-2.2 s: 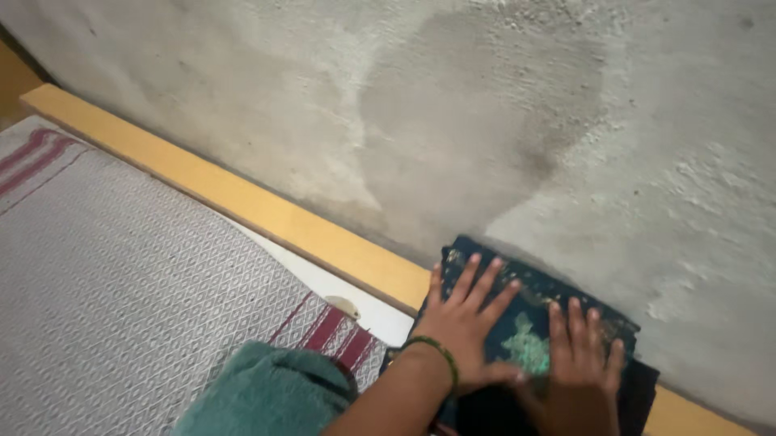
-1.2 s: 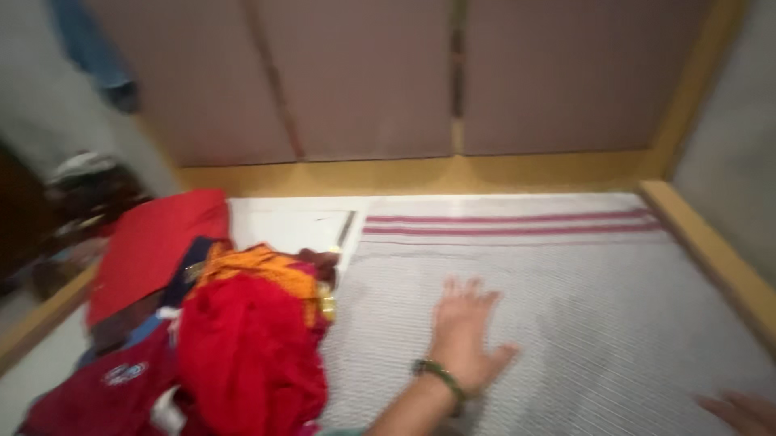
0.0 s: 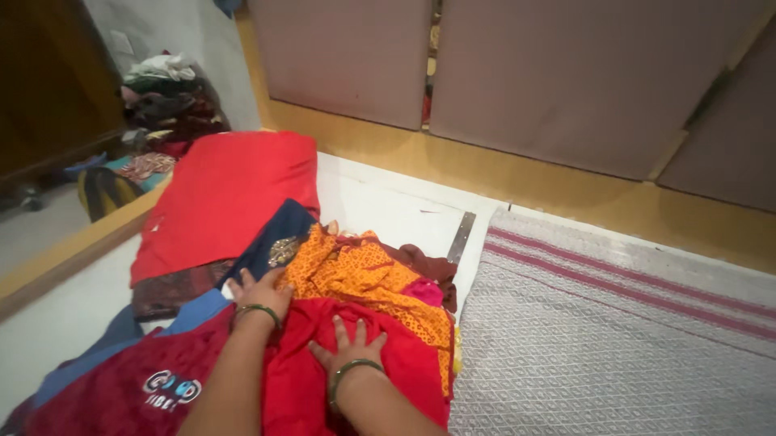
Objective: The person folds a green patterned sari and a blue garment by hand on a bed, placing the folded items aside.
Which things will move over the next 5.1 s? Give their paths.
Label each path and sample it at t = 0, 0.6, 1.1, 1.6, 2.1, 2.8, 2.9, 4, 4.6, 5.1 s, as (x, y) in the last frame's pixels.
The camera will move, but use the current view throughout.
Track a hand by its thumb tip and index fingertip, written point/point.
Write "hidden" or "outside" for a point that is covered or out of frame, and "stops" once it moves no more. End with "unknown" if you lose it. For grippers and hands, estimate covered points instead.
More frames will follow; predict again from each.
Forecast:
dark blue trousers with gold-embroidered cuffs: (272, 248) (208, 311) (361, 368) outside outside outside outside outside outside outside
left hand: (288, 287)/(277, 268) (187, 303)/(176, 295) outside/(532, 407) (343, 387)/(386, 351) (764, 344)/(704, 299) outside/(598, 419) outside/(602, 426) outside/(554, 393) outside/(608, 425) outside/(610, 407)
right hand: (335, 413)/(312, 341) (356, 426)/(328, 347) (460, 314)/(436, 283) unknown

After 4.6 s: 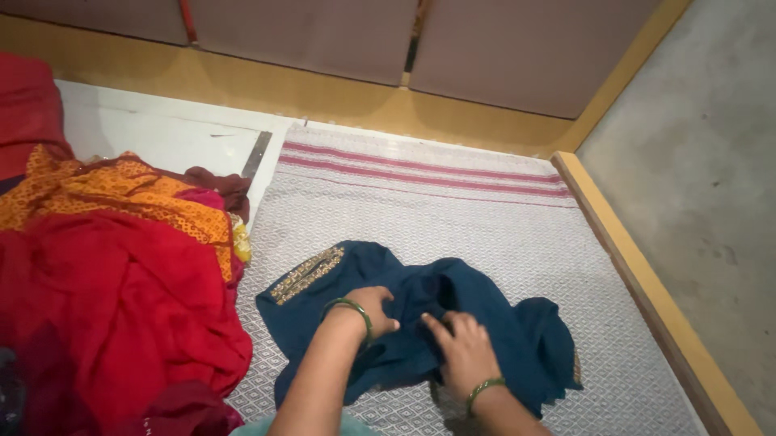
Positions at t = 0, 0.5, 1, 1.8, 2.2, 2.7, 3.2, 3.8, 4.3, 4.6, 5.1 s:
dark blue trousers with gold-embroidered cuffs: (418, 321) (418, 316) (421, 319) (507, 314) (491, 319) (553, 332) (541, 327) (521, 242) (471, 301) (479, 299) (501, 293)
left hand: (395, 327)/(389, 297) (379, 308)/(379, 281) (412, 265)/(407, 252) (419, 332)/(403, 317) (398, 314)/(376, 314) (500, 224)/(477, 197) (492, 374)/(473, 372) (262, 189)/(258, 194) (356, 327)/(353, 327) (466, 376)/(471, 382) (563, 323)/(564, 324)
right hand: (444, 362)/(423, 316) (473, 283)/(465, 261) (462, 310)/(479, 253) (665, 303)/(682, 314) (600, 326)/(611, 331) (628, 314)/(634, 322) (605, 338)/(615, 328) (681, 252)/(674, 255) (609, 350)/(599, 367) (609, 385)/(605, 375) (649, 339)/(619, 328)

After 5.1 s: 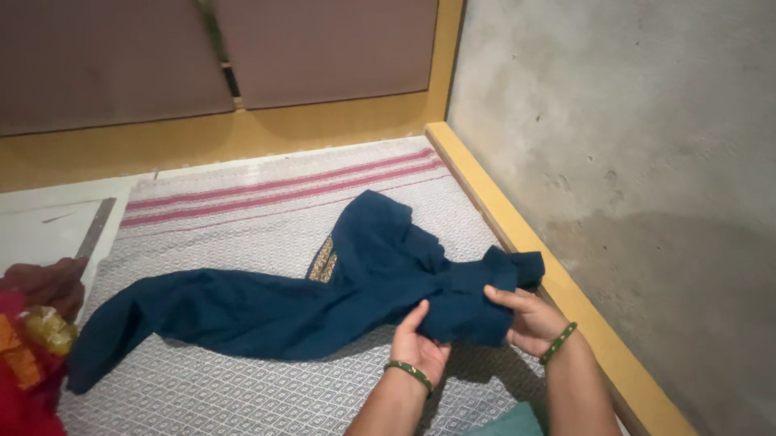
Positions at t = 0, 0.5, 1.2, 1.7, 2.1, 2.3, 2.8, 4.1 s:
dark blue trousers with gold-embroidered cuffs: (358, 291) (367, 289) (391, 311) (387, 321) (368, 225) (341, 140) (388, 307) (358, 298)
left hand: (422, 301)/(434, 300) (418, 285)/(419, 278) (99, 368)/(101, 374) (261, 338)/(258, 354) (145, 235)/(156, 237) (98, 213)/(103, 211) (171, 381)/(162, 398) (105, 420)/(95, 430)
right hand: (491, 292)/(476, 288) (486, 287)/(482, 285) (558, 309)/(550, 308) (483, 306)/(529, 277) (500, 143)/(515, 134) (514, 114)/(535, 95) (550, 317)/(557, 302) (236, 411)/(237, 348)

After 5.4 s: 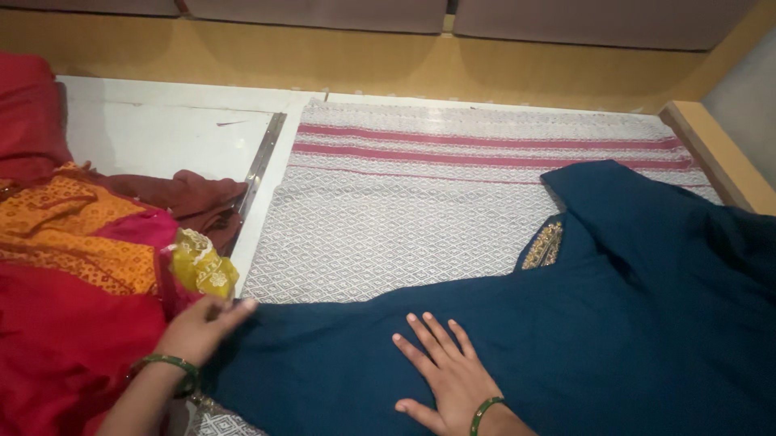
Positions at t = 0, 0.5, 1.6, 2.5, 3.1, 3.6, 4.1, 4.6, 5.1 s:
dark blue trousers with gold-embroidered cuffs: (546, 339) (550, 346) (558, 336) (556, 351) (556, 351) (592, 339) (584, 335) (573, 323) (577, 324)
left hand: (239, 304)/(215, 318) (243, 311)/(237, 288) (350, 361)/(320, 302) (315, 357)/(294, 305) (544, 417)/(543, 360) (542, 298)/(521, 273) (446, 190)/(434, 189) (456, 234)/(447, 203) (474, 226)/(474, 196)
right hand: (397, 404)/(399, 335) (400, 406)/(401, 338) (411, 391)/(408, 329) (710, 382)/(726, 329) outside/(641, 404) (715, 410)/(725, 365) (697, 417)/(708, 366) (750, 331)/(748, 312) outside

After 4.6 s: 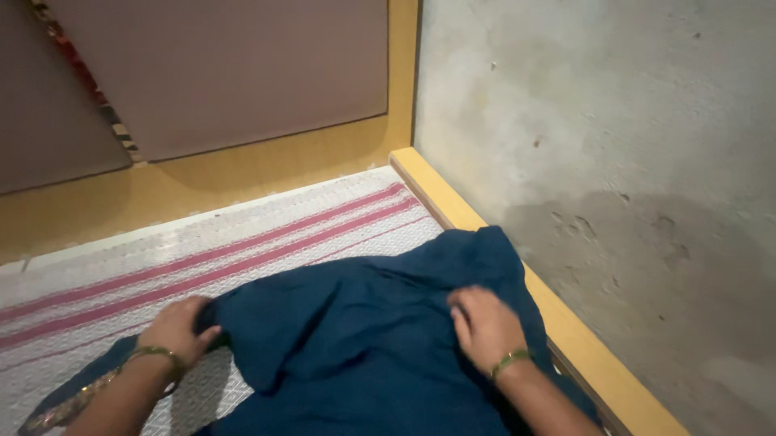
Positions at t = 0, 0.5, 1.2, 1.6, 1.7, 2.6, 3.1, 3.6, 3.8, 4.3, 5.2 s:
dark blue trousers with gold-embroidered cuffs: (382, 357) (380, 358) (358, 373) (347, 376) (347, 379) outside outside outside outside outside outside
left hand: (217, 332)/(202, 303) (217, 321)/(214, 290) outside/(179, 409) (182, 431)/(176, 396) (177, 429)/(169, 397) outside outside outside/(391, 428) outside/(448, 423) outside/(447, 425) outside
right hand: (454, 316)/(452, 300) (486, 279)/(463, 227) (446, 308)/(389, 266) (464, 278)/(444, 270) (469, 278)/(452, 273) outside/(576, 433) outside outside/(484, 396) (485, 413)/(472, 358) (485, 399)/(478, 344) outside/(321, 417)

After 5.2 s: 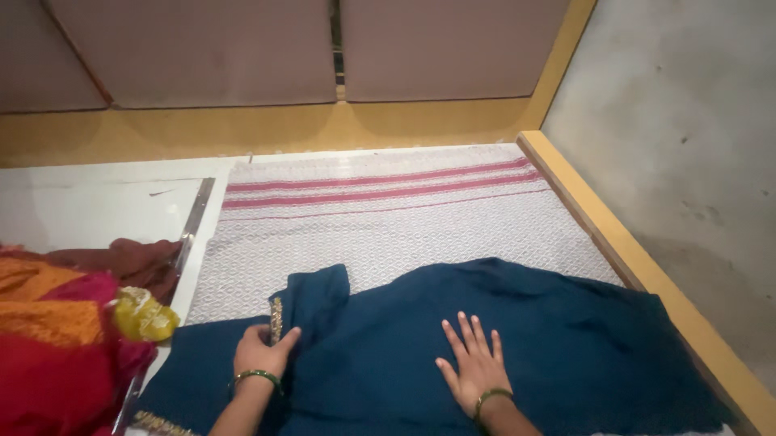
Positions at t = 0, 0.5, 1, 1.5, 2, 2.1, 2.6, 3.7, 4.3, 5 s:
left hand: (296, 332)/(266, 333) (304, 326)/(275, 321) (214, 319)/(219, 325) (196, 366)/(194, 378) (187, 369)/(194, 378) (185, 369)/(192, 375) (178, 392)/(163, 389) (209, 340)/(185, 334) (329, 348)/(324, 317) (424, 347)/(404, 307)
right hand: (440, 359)/(446, 321) (438, 364)/(446, 323) (435, 362)/(444, 322) (434, 359)/(443, 319) (402, 429)/(392, 403) (408, 426)/(393, 401) (415, 432)/(406, 427) (395, 411)/(396, 405) (390, 375)/(394, 320) (421, 365)/(415, 330)

